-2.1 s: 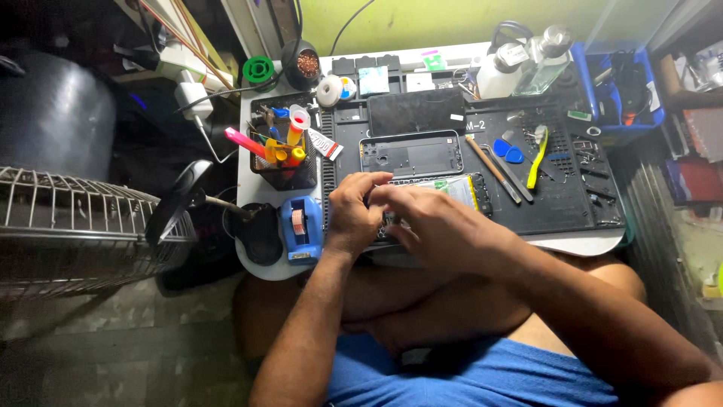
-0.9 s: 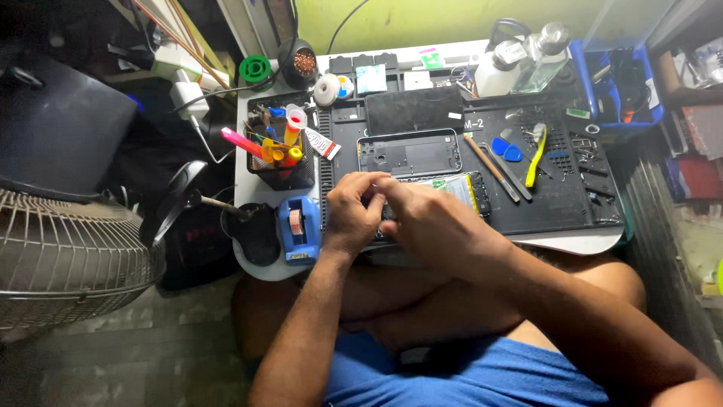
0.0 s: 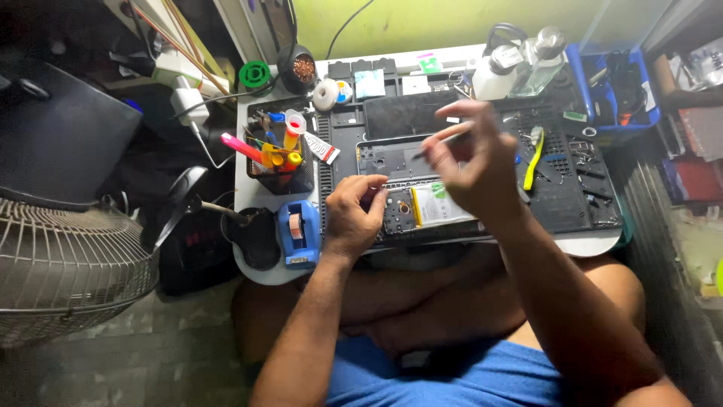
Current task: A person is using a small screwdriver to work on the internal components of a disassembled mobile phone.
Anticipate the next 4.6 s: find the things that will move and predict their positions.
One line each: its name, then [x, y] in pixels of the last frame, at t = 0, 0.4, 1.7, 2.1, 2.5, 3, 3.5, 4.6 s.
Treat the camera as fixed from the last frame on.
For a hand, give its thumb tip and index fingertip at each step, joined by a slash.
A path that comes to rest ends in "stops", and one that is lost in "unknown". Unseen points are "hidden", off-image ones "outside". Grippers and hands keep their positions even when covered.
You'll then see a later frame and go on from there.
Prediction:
small black screwdriver: [441, 145] [445, 150] [438, 168] [438, 167] [437, 169] [437, 169] [437, 170] [398, 185]
left hand: [385, 191]/[388, 182] [392, 190]/[387, 175] [393, 186]/[393, 184] [391, 184]/[391, 186] [392, 186]/[394, 188] [391, 186]/[393, 189] [395, 194]/[397, 198] [377, 193]/[379, 176]
right hand: [423, 151]/[438, 130] [432, 146]/[452, 125] [426, 167]/[443, 135] [425, 169]/[442, 134] [424, 176]/[442, 133] [425, 178]/[442, 134] [426, 177]/[460, 115] [387, 195]/[377, 165]

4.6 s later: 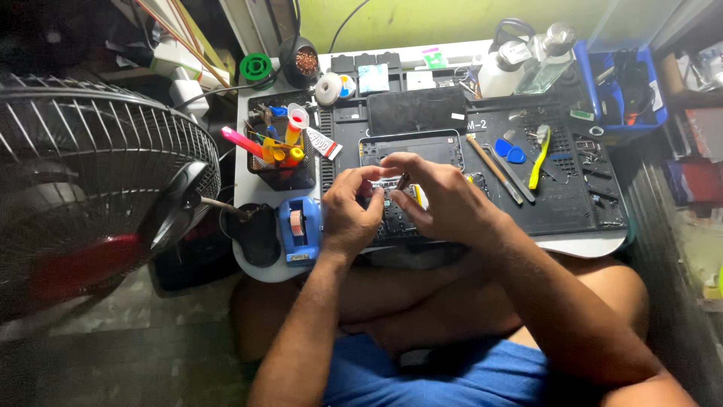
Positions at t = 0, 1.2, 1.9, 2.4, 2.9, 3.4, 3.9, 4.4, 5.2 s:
small black screwdriver: [402, 183] [394, 182] [456, 141] [446, 148] [438, 163] [439, 163] [440, 167] [439, 168] [409, 196]
left hand: [379, 190]/[382, 173] [387, 191]/[379, 173] [385, 194]/[384, 172] [387, 183]/[389, 167] [399, 188]/[396, 183] [397, 186]/[395, 186] [396, 187]/[394, 188] [397, 190]/[396, 192] [374, 186]/[383, 173]
right hand: [390, 193]/[381, 162] [383, 191]/[382, 168] [444, 139]/[466, 113] [432, 147]/[451, 121] [425, 158]/[442, 131] [426, 160]/[443, 133] [423, 170]/[439, 138] [421, 172]/[441, 136] [395, 201]/[391, 166]

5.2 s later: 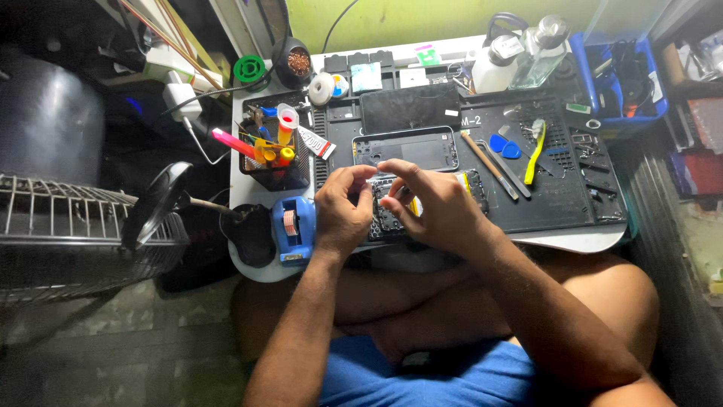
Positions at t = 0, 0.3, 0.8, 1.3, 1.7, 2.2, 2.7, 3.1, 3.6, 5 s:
small black screwdriver: [399, 193] hidden hidden hidden hidden [443, 147] [439, 152] [429, 160] [426, 164] [407, 188]
left hand: [367, 185]/[376, 171] [368, 183]/[373, 180] [367, 186]/[375, 180] [367, 188]/[372, 184] [365, 188]/[370, 191] [366, 186]/[375, 174] [378, 182]/[382, 168] [389, 186]/[387, 183] [390, 187]/[388, 184] [363, 184]/[371, 163]
right hand: [385, 199]/[380, 164] [377, 203]/[358, 175] [364, 204]/[365, 197] [380, 209]/[373, 202] [366, 213]/[354, 177] [432, 143]/[453, 118] [432, 144]/[455, 116] [414, 157]/[437, 126] [409, 161]/[432, 127] [392, 198]/[384, 160]

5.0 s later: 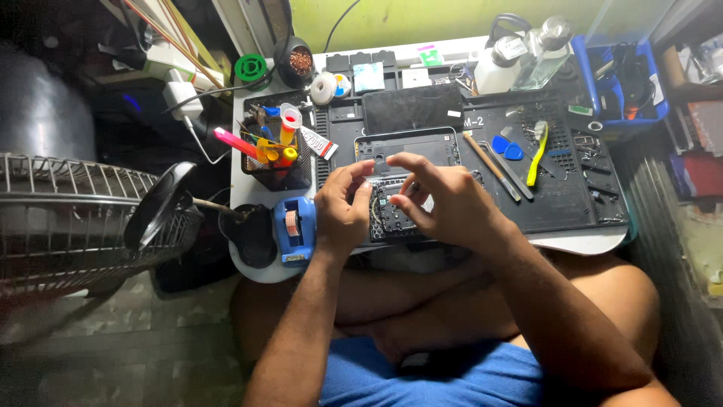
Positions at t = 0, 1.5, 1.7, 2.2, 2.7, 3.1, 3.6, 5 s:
small black screwdriver: [411, 189] hidden hidden [447, 147] [434, 161] [433, 167] stops
left hand: [366, 184]/[373, 162] [371, 185]/[377, 168] [369, 186]/[376, 167] [367, 185]/[378, 169] [396, 190]/[397, 184] [395, 189]/[396, 188] [394, 190]/[398, 191] [359, 178]/[372, 159]
right hand: [395, 198]/[388, 160] [389, 203]/[381, 172] [396, 194]/[394, 168] [437, 145]/[454, 124] [423, 153]/[436, 134] [417, 172]/[431, 136] [417, 173]/[422, 139] [414, 172]/[413, 139]

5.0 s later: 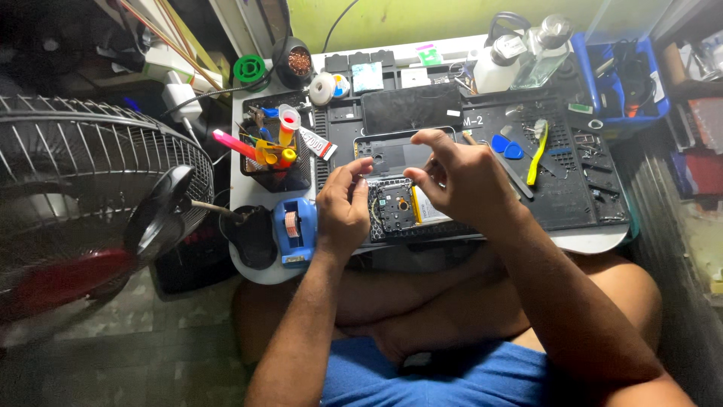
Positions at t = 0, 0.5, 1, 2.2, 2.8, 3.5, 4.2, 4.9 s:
small black screwdriver: [430, 167] hidden hidden hidden [440, 152] [441, 159] [441, 167] [424, 169]
left hand: [359, 179]/[371, 159] [359, 181]/[368, 159] [352, 185]/[363, 161] [371, 184]/[367, 159] [361, 179]/[354, 151] [347, 183]/[349, 145] [361, 184]/[373, 169] [366, 187]/[374, 174]
right hand: [414, 173]/[413, 139] [407, 173]/[409, 154] [408, 174]/[403, 154] [413, 173]/[406, 151] [435, 152]/[446, 127] [426, 239]/[420, 184] [425, 197]/[420, 159] [427, 162]/[415, 166]

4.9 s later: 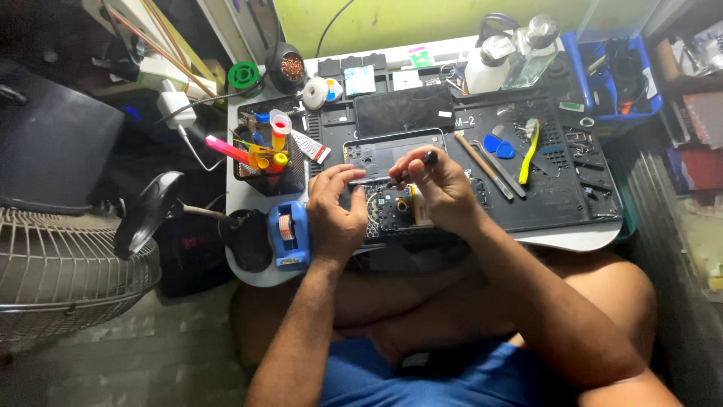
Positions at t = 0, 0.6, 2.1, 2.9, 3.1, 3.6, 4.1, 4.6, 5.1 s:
small black screwdriver: [413, 170] [427, 160] [422, 167] [415, 181] [410, 178] [394, 173] [411, 162] stops
left hand: [357, 189]/[364, 175] [392, 194]/[386, 174] [385, 190]/[387, 192] [361, 192]/[362, 173] [363, 191]/[364, 174] [363, 192]/[367, 177] [387, 197]/[385, 185] [388, 194]/[386, 189] [389, 196]/[385, 194]
right hand: [415, 162]/[404, 166] [421, 151]/[428, 149] [415, 168]/[420, 157] [394, 195]/[403, 179] [387, 186]/[398, 171] [376, 184]/[382, 169] [396, 169]/[410, 152] [392, 172]/[408, 156] [389, 175]/[406, 158]

